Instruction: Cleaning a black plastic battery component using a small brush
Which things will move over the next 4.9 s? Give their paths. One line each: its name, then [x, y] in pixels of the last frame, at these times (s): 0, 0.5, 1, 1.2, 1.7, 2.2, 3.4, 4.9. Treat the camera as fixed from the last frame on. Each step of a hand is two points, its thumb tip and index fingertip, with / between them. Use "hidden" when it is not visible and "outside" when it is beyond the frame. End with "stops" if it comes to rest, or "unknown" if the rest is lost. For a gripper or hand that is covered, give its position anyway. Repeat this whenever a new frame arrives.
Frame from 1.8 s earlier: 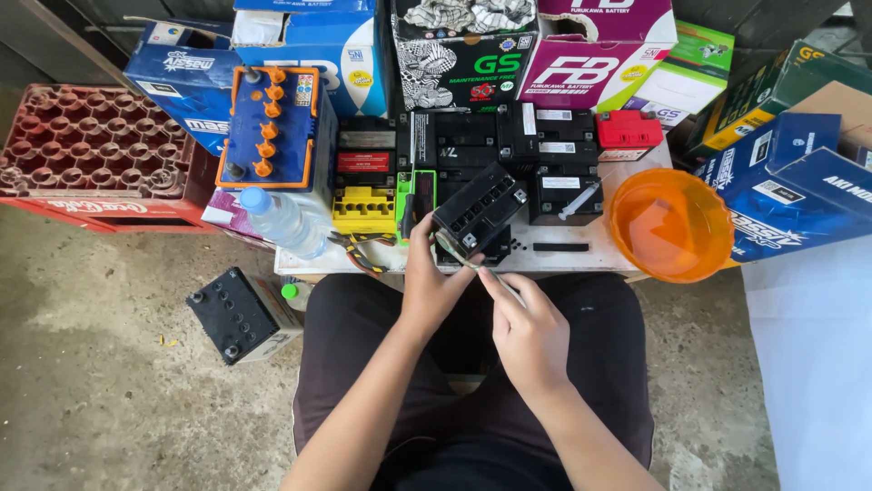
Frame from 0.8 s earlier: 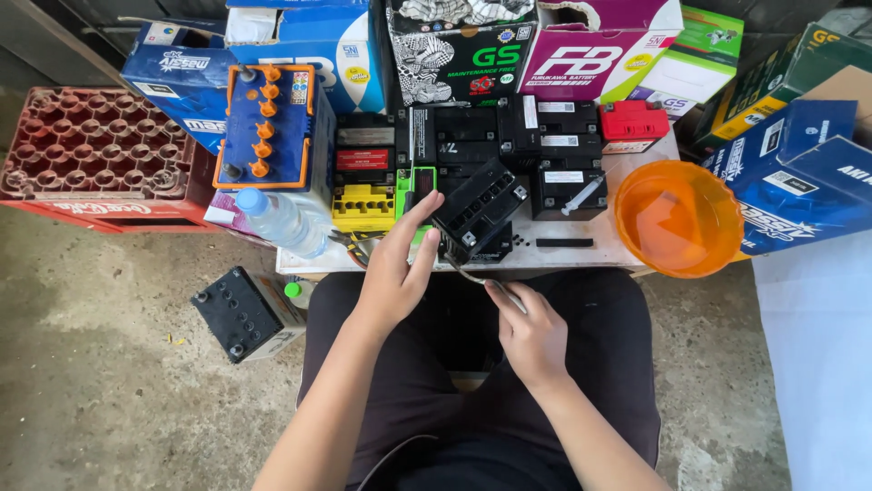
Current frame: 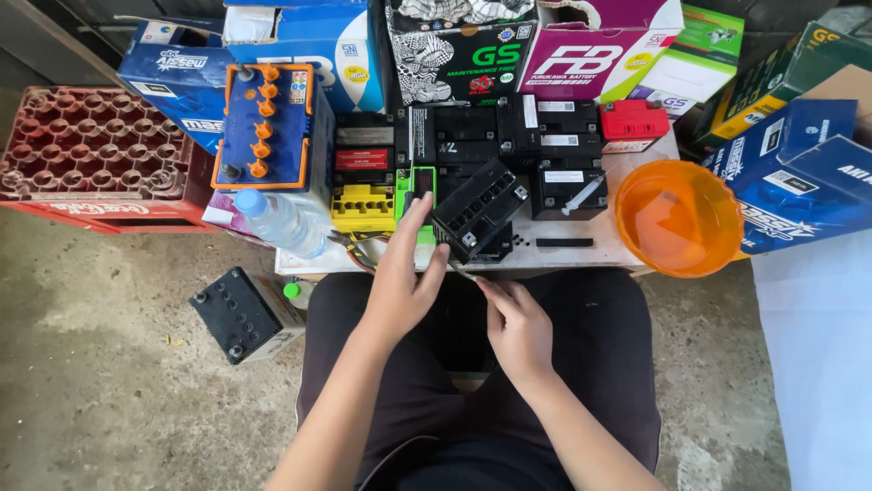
white toothbrush: [476, 278] [434, 278] [444, 313] [447, 309] [457, 288] [466, 289] [473, 280] [464, 283]
left hand: [443, 250]/[432, 197] [452, 281]/[459, 268] [426, 268]/[449, 258] [436, 275]/[448, 256] [450, 275]/[420, 243] [457, 279]/[423, 248] [460, 266]/[421, 237] [455, 268]/[425, 233]
right hand: [491, 292]/[477, 278] [470, 306]/[458, 288] [505, 324]/[528, 285] [519, 310]/[542, 279] [518, 311]/[540, 279] [515, 311]/[535, 279] [472, 179]/[463, 141] [482, 168]/[472, 175]

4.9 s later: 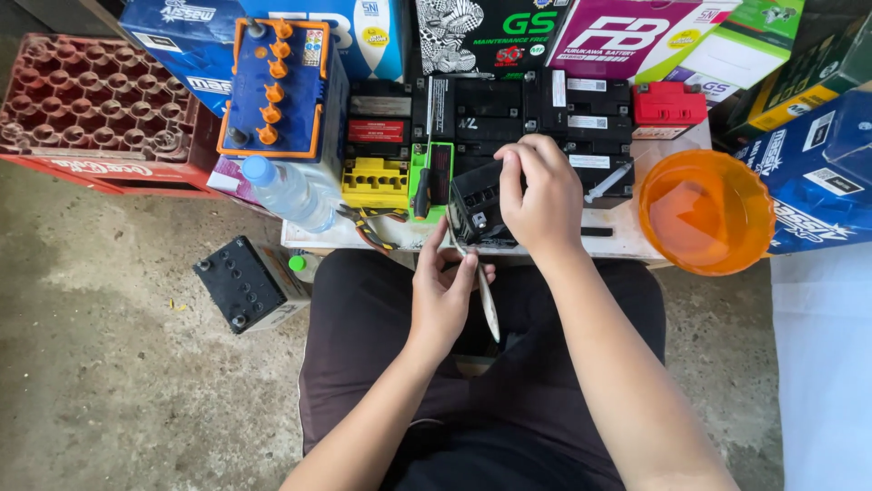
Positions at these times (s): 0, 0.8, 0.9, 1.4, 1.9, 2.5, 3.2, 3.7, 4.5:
white toothbrush: [480, 274] [473, 274] [475, 265] [474, 258] [473, 256] [469, 265] [474, 251] [475, 250] [471, 266]
left hand: [471, 258]/[441, 218] [464, 258]/[439, 221] [468, 247]/[440, 205] [467, 238]/[441, 196] [464, 238]/[439, 198] [462, 254]/[439, 217] [464, 233]/[437, 190] [466, 234]/[439, 189] [464, 254]/[439, 214]

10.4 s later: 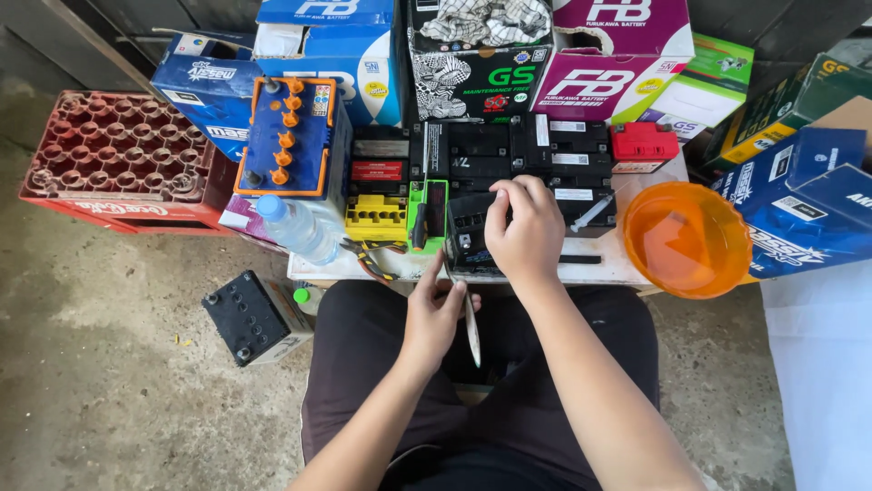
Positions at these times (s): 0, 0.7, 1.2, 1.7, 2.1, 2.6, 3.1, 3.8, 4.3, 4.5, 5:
left hand: [459, 286]/[437, 254] [462, 283]/[440, 249] [460, 273]/[436, 242] [459, 270]/[435, 238] [459, 271]/[435, 239] [459, 280]/[439, 246] [458, 269]/[436, 235] [460, 269]/[437, 228] [455, 271]/[435, 232] stops
right hand: [505, 192]/[493, 193] [507, 191]/[494, 192] [505, 192]/[492, 193] [506, 191]/[493, 192] [507, 191]/[492, 192] [506, 192]/[492, 193] [508, 191]/[495, 191] [504, 192]/[493, 193] [483, 197]/[495, 197] [469, 217]/[488, 192] [483, 267]/[484, 192]

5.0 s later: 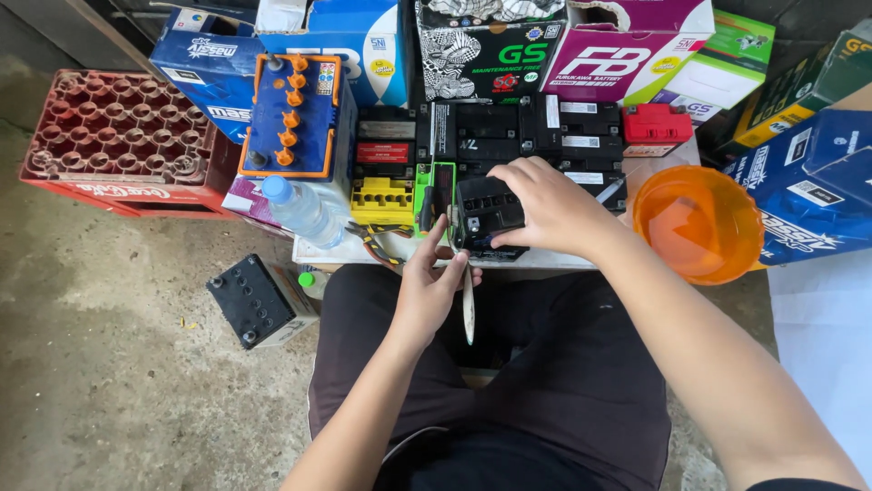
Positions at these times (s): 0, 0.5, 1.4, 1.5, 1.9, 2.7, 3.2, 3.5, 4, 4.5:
small black battery: [493, 210] [479, 206] [514, 221] stops
white toothbrush: [466, 273] [462, 258] [486, 190] [499, 189] [489, 178] [525, 197] [487, 184] [513, 186] [526, 185] [521, 188]
left hand: [460, 257]/[442, 219] [465, 249]/[452, 196] [471, 241]/[486, 190] [483, 243]/[499, 190] [462, 229]/[488, 178] [495, 249]/[522, 200] [466, 237]/[488, 183] [492, 244]/[509, 186] [501, 238]/[523, 185] [503, 243]/[520, 188]
right hand: [492, 248]/[494, 172] [481, 244]/[515, 177] [493, 256]/[543, 205] stops

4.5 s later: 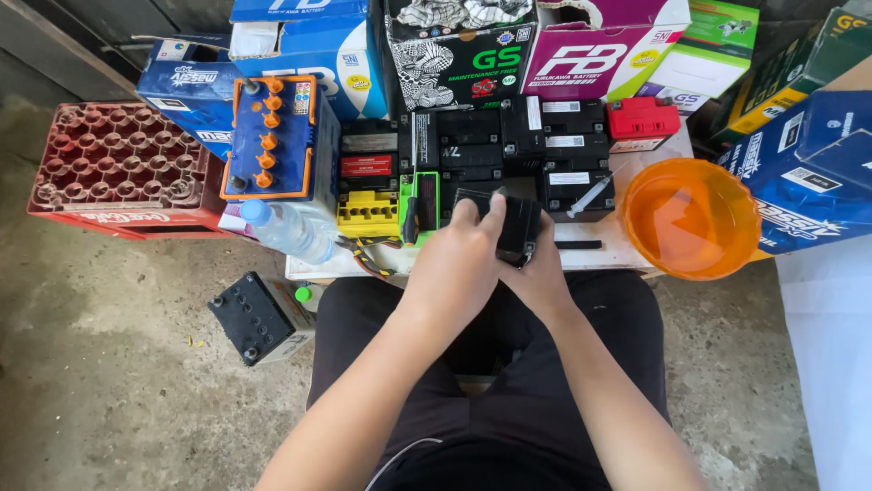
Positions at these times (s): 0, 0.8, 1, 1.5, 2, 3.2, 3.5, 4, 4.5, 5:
white toothbrush: [499, 195] [457, 189] [450, 190] [485, 186] [506, 191] [477, 189] [480, 190] [484, 191] [507, 199] [502, 197]
left hand: [483, 253]/[498, 195] [441, 240]/[457, 189] [440, 240]/[451, 192] [472, 234]/[486, 187] [490, 238]/[507, 192] [460, 241]/[478, 192] [441, 248]/[450, 210] [472, 239]/[487, 193] [492, 251]/[508, 203] [488, 247]/[505, 201]

